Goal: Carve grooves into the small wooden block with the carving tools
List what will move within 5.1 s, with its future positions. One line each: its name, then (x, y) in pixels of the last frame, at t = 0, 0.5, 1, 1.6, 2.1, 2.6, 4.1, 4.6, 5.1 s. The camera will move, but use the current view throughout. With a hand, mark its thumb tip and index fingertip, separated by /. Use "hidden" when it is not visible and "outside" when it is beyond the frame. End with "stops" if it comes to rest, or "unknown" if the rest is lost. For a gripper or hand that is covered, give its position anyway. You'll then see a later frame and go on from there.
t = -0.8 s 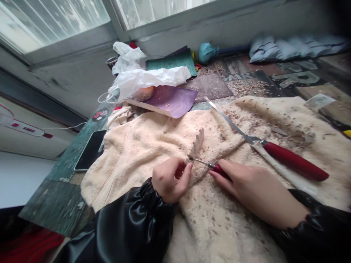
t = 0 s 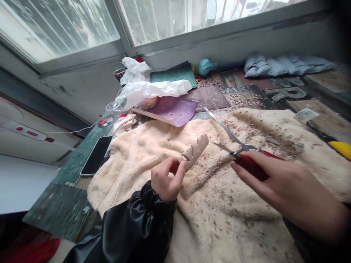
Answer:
small grooved wooden block: (194, 152) (229, 194) (208, 171) (201, 164) (191, 163) hidden (193, 167) stops
red-handled pointed carving knife: (250, 165) (226, 181) (232, 172) (238, 172) (233, 177) (231, 180) (228, 189) stops
left hand: (185, 164)/(184, 169) (190, 168)/(192, 170) (213, 193)/(214, 169) (205, 182)/(201, 169) (183, 153)/(196, 163) unknown
right hand: (234, 168)/(245, 172) (220, 182)/(214, 209) (212, 175)/(220, 172) (225, 173)/(226, 167) (223, 180)/(221, 166) (221, 183)/(225, 174) (219, 191)/(216, 178) (222, 191)/(216, 185) (221, 192)/(214, 187)

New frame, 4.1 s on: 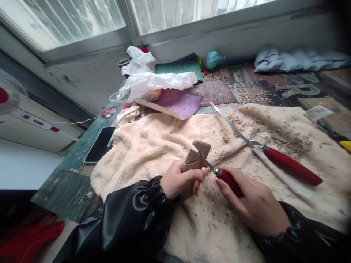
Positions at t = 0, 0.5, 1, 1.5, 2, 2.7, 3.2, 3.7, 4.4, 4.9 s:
red-handled pointed carving knife: (229, 181) (227, 181) (227, 182) (227, 184) (224, 185) (223, 185) (233, 180) (224, 172) (221, 165) (219, 164)
left hand: (208, 172)/(205, 171) (208, 170)/(207, 169) (206, 164)/(207, 169) (209, 174)/(203, 171) (211, 174)/(202, 175) (210, 173)/(199, 177) (197, 160)/(192, 163) (192, 161)/(192, 153) (197, 159)/(195, 160) (198, 160)/(197, 162)
right hand: (219, 182)/(218, 171) (223, 183)/(217, 178) (222, 183)/(215, 179) (222, 185)/(220, 194) (220, 188)/(215, 191) (218, 190)/(214, 178) (221, 180)/(226, 174) (219, 175)/(219, 168) (216, 165)/(225, 168) (216, 165)/(225, 168)

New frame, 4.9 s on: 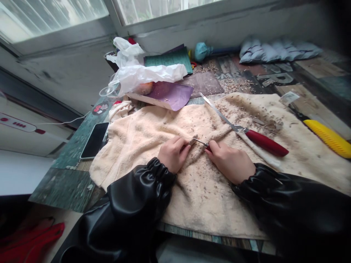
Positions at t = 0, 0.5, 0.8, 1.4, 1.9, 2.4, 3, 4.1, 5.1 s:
red-handled pointed carving knife: (208, 148) (205, 147) (204, 149) (248, 137) (265, 141) (291, 146) stops
red-handled carving chisel: (265, 142) (265, 142) (265, 142) (263, 139) (260, 137) (282, 127) (245, 120) (212, 138) (220, 134)
left hand: (190, 146)/(189, 147) (189, 145)/(187, 146) (190, 146)/(188, 148) (184, 143)/(182, 143) (185, 143)/(183, 143) (190, 148)/(188, 146) (186, 146)/(184, 146) (188, 148)/(184, 149) (187, 149)/(184, 152)
right hand: (206, 149)/(214, 151) (206, 150)/(211, 151) (202, 157)/(207, 152) (240, 141)/(244, 144) (258, 138)/(262, 137) (282, 129)/(277, 127) (227, 109)/(231, 121) (211, 124)/(209, 142) (223, 120)/(211, 137)

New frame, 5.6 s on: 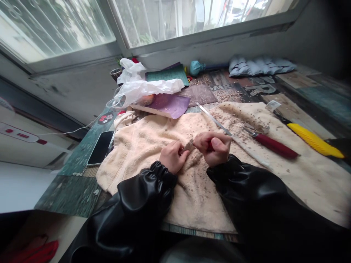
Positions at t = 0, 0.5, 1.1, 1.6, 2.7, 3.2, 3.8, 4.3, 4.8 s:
red-handled carving chisel: (210, 145) (220, 139) (219, 147) (219, 142) (217, 141) (218, 143) (220, 138) (221, 144) (217, 141)
right hand: (212, 139)/(200, 135) (226, 131)/(216, 145) (222, 139)/(208, 135) (228, 133)/(215, 147) (218, 134)/(208, 142) (222, 136)/(210, 144) (224, 129)/(218, 145) (232, 135)/(216, 147) (221, 133)/(213, 146)

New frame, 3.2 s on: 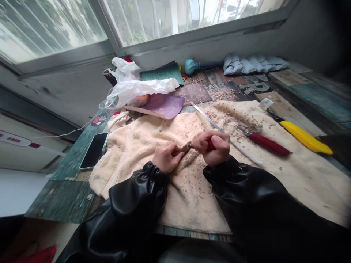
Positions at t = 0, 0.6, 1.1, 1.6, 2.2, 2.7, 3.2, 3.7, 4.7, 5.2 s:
red-handled carving chisel: (210, 144) (212, 139) (213, 145) (209, 143) (212, 147) (210, 149) (217, 143) (202, 136) (204, 135) (206, 135)
right hand: (213, 137)/(202, 146) (215, 130)/(210, 146) (223, 136)/(208, 149) (213, 134)/(206, 147) (217, 139)/(202, 143) (214, 145)/(204, 157) (221, 136)/(212, 150) (200, 131)/(199, 144) (206, 125)/(202, 141) (207, 125)/(203, 140)

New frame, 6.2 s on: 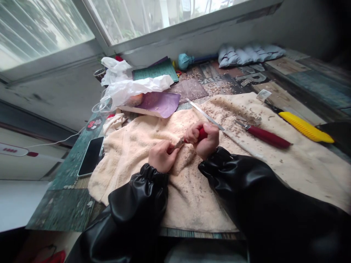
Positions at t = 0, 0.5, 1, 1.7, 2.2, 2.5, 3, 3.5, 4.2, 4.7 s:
red-handled carving chisel: (201, 133) (203, 143) (203, 140) (200, 136) (203, 130) (203, 133) (201, 140) (203, 136) (194, 137) (199, 131)
left hand: (178, 149)/(174, 152) (179, 148)/(173, 151) (177, 148)/(173, 152) (177, 148)/(172, 151) (180, 149)/(175, 154) (178, 148)/(173, 151) (174, 146)/(170, 146) (174, 146)/(170, 147) (177, 147)/(172, 150) (177, 148)/(173, 151)
right hand: (203, 124)/(198, 139) (207, 137)/(198, 149) (203, 133)/(198, 145) (201, 125)/(194, 139) (203, 116)/(200, 135) (204, 122)/(198, 141) (205, 132)/(193, 141) (209, 126)/(202, 138) (193, 124)/(189, 140) (200, 115)/(195, 133)

